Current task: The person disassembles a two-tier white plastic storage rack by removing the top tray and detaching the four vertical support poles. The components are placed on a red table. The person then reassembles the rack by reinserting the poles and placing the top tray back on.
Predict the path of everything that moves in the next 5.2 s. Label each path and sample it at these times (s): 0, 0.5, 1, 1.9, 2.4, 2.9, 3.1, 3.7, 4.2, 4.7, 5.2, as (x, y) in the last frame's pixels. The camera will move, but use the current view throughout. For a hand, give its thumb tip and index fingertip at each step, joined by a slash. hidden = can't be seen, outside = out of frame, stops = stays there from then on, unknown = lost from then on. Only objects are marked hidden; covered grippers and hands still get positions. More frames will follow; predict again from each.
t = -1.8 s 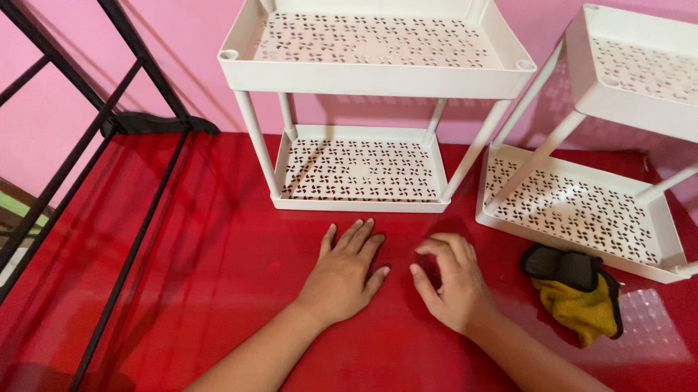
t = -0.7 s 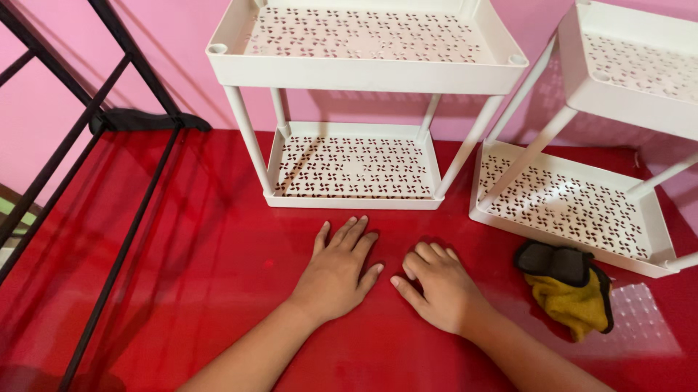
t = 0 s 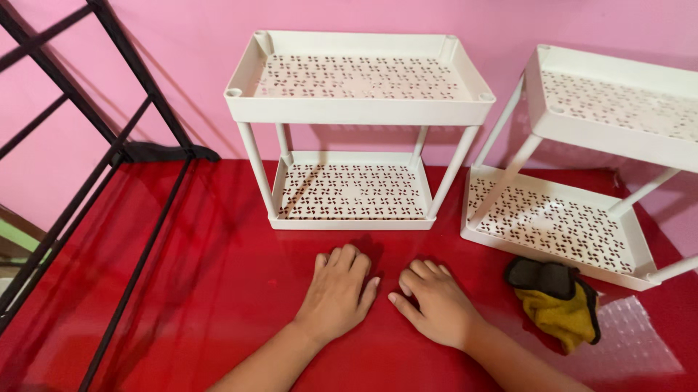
white perforated plastic tray: (360, 79) (360, 79) (360, 79) (353, 80) (343, 90) (296, 136) (303, 152) (319, 146) (345, 127) (341, 125) (337, 127)
white rack base tray with poles: (351, 193) (351, 193) (351, 193) (349, 194) (341, 203) (296, 244) (304, 270) (304, 265) (332, 244) (330, 237) (338, 245)
white plastic pole: (420, 143) (420, 143) (420, 143) (417, 142) (413, 156) hidden hidden hidden hidden hidden hidden
left hand: (375, 282)/(365, 268) (373, 285)/(362, 280) (367, 284)/(362, 266) (294, 226)/(262, 199) (289, 226)/(239, 200) (342, 264)/(331, 246) (338, 270)/(337, 258) (348, 261)/(356, 229) (396, 229)/(400, 208) (392, 231)/(398, 223) (378, 244)/(356, 249)
right hand: (394, 298)/(410, 295) (397, 289)/(414, 291) (396, 295)/(403, 283) (444, 248)/(467, 207) (423, 249)/(429, 211) (370, 332)/(355, 300) (351, 362)/(338, 330) (388, 298)/(380, 272) (404, 210)/(411, 179) (400, 212)/(413, 177) (475, 148)/(458, 136)

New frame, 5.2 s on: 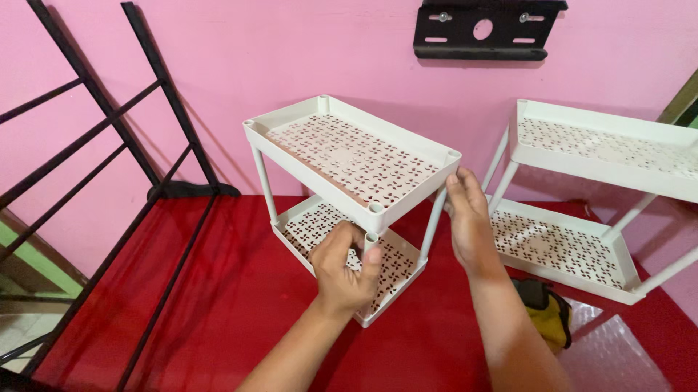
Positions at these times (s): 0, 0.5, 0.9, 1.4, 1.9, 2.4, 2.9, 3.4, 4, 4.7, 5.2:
left hand: (378, 245)/(361, 253) (380, 236)/(377, 210) (381, 233)/(378, 212) (382, 235)/(378, 213) (378, 232)/(374, 212) (377, 234)/(374, 214) (378, 231)/(377, 215) (379, 231)/(377, 214) (386, 231)/(384, 217) (364, 226)/(368, 193) (348, 212)/(357, 191)
right hand: (455, 175)/(442, 167) (459, 182)/(437, 188) (461, 182)/(437, 184) (462, 182)/(438, 183) (460, 184)/(436, 188) (466, 186)/(440, 188) (464, 184)/(437, 184) (467, 182)/(441, 192) (473, 186)/(450, 203) (372, 236)/(377, 209) (361, 251)/(375, 219)

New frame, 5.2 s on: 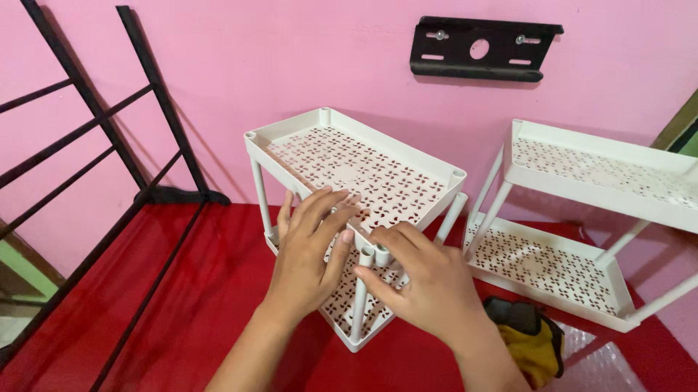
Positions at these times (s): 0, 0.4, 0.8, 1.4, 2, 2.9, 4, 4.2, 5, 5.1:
white perforated plastic tray: (349, 177) (362, 188) (366, 175) (375, 166) (394, 167) (390, 168) (395, 172) (375, 174) stops
white rack base tray with poles: (347, 279) (358, 279) (352, 271) (368, 262) (376, 266) (380, 263) (378, 269) (361, 274) stops
white plastic pole: hidden (431, 266) (425, 233) (410, 209) hidden hidden hidden hidden hidden hidden
left hand: (347, 231)/(356, 210) (314, 224)/(322, 189) (264, 218)/(269, 184) (311, 226)/(268, 162) (367, 240)/(372, 235) (369, 247)/(375, 249) (302, 197)/(293, 172) (279, 188)/(288, 182) (288, 201)/(298, 196) (289, 201)/(295, 194)
right hand: (358, 271)/(373, 239) (427, 269)/(440, 247) (448, 221)/(450, 208) (447, 215)/(472, 165) (365, 247)/(368, 203) (366, 247)/(374, 204) (346, 264)/(354, 222) (350, 268)/(355, 228) (368, 272)/(371, 232) (366, 272)/(369, 235)

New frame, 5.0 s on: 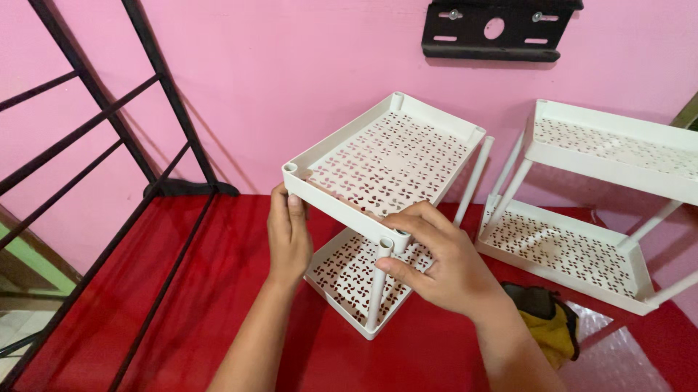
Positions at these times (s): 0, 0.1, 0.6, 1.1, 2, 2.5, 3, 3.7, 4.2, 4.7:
white perforated plastic tray: (385, 166) (386, 170) (381, 171) (376, 169) (380, 181) (379, 181) (366, 221) (370, 193) (346, 180) (346, 201)
white rack base tray with poles: (373, 272) (372, 275) (368, 274) (365, 273) (372, 279) (369, 280) (368, 299) (375, 301) (373, 298) (377, 291)
left hand: (295, 195)/(305, 189) (297, 194)/(302, 187) (293, 199)/(296, 188) (291, 200)/(294, 189) (291, 200)/(289, 189) (289, 200)/(288, 187) (265, 190)/(289, 193) (291, 187)/(295, 182) (292, 199)/(287, 189) (278, 211)/(275, 195)
right hand: (379, 268)/(381, 227) (378, 268)/(380, 229) (380, 269)/(379, 235) (380, 272)/(376, 230) (434, 239)/(435, 196) (418, 240)/(417, 202) (394, 265)/(400, 238) (395, 261)/(412, 229) (373, 260)/(377, 239) (371, 239)/(360, 220)

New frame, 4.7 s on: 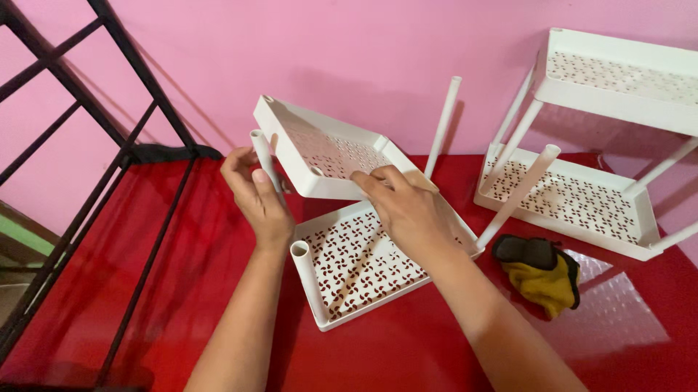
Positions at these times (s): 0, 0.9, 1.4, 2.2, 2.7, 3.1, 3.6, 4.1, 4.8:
white perforated plastic tray: (338, 155) (341, 155) (330, 170) (339, 180) (357, 179) stops
white rack base tray with poles: (376, 250) (380, 259) (374, 254) (370, 257) (371, 272) (374, 277) (364, 273) (371, 278) (352, 271)
white plastic pole: (443, 127) (445, 130) (440, 129) (443, 134) (464, 156) (465, 158) (452, 158) (460, 163) (441, 162)
left hand: (259, 169)/(254, 151) (263, 155)/(259, 130) (243, 165)/(246, 157) (281, 210)/(269, 183) (299, 215)/(285, 196) (280, 217)/(274, 199) (274, 249)/(267, 229) (285, 251)/(283, 227) (270, 240)/(268, 219)
right hand: (368, 196)/(355, 176) (363, 211)/(331, 182) (383, 209)/(377, 195) (387, 253)/(387, 229) (382, 295)/(386, 258) outside outside (484, 245)/(485, 239) (411, 217)/(425, 216)

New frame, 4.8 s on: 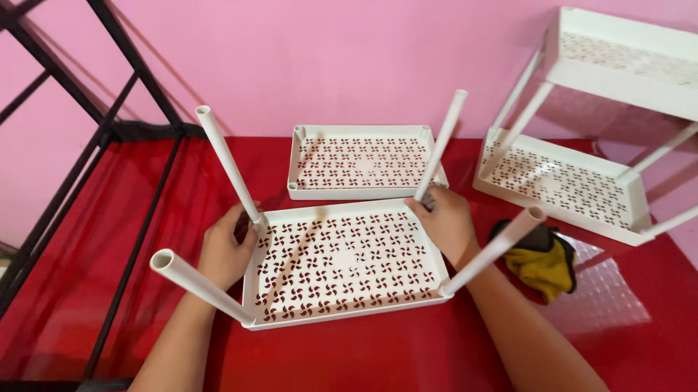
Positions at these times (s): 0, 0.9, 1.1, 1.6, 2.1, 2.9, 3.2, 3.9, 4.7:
white plastic pole: (441, 145) (441, 147) (442, 140) (444, 139) (443, 138) (436, 142) (437, 138) (505, 131) (487, 121)
left hand: (258, 227)/(255, 204) (256, 227)/(253, 215) (256, 226)/(252, 215) (256, 227)/(252, 217) (254, 227)/(249, 212) (395, 292)/(393, 260) (401, 275)/(389, 244) (393, 275)/(388, 242) (392, 273)/(388, 242)
right hand: (406, 202)/(421, 201) (409, 207)/(417, 200) (404, 203)/(418, 197) (407, 201)/(421, 200) (409, 201)/(418, 197) (403, 203)/(418, 198) (408, 200)/(418, 195) (441, 182)/(447, 178) (439, 183)/(451, 182)

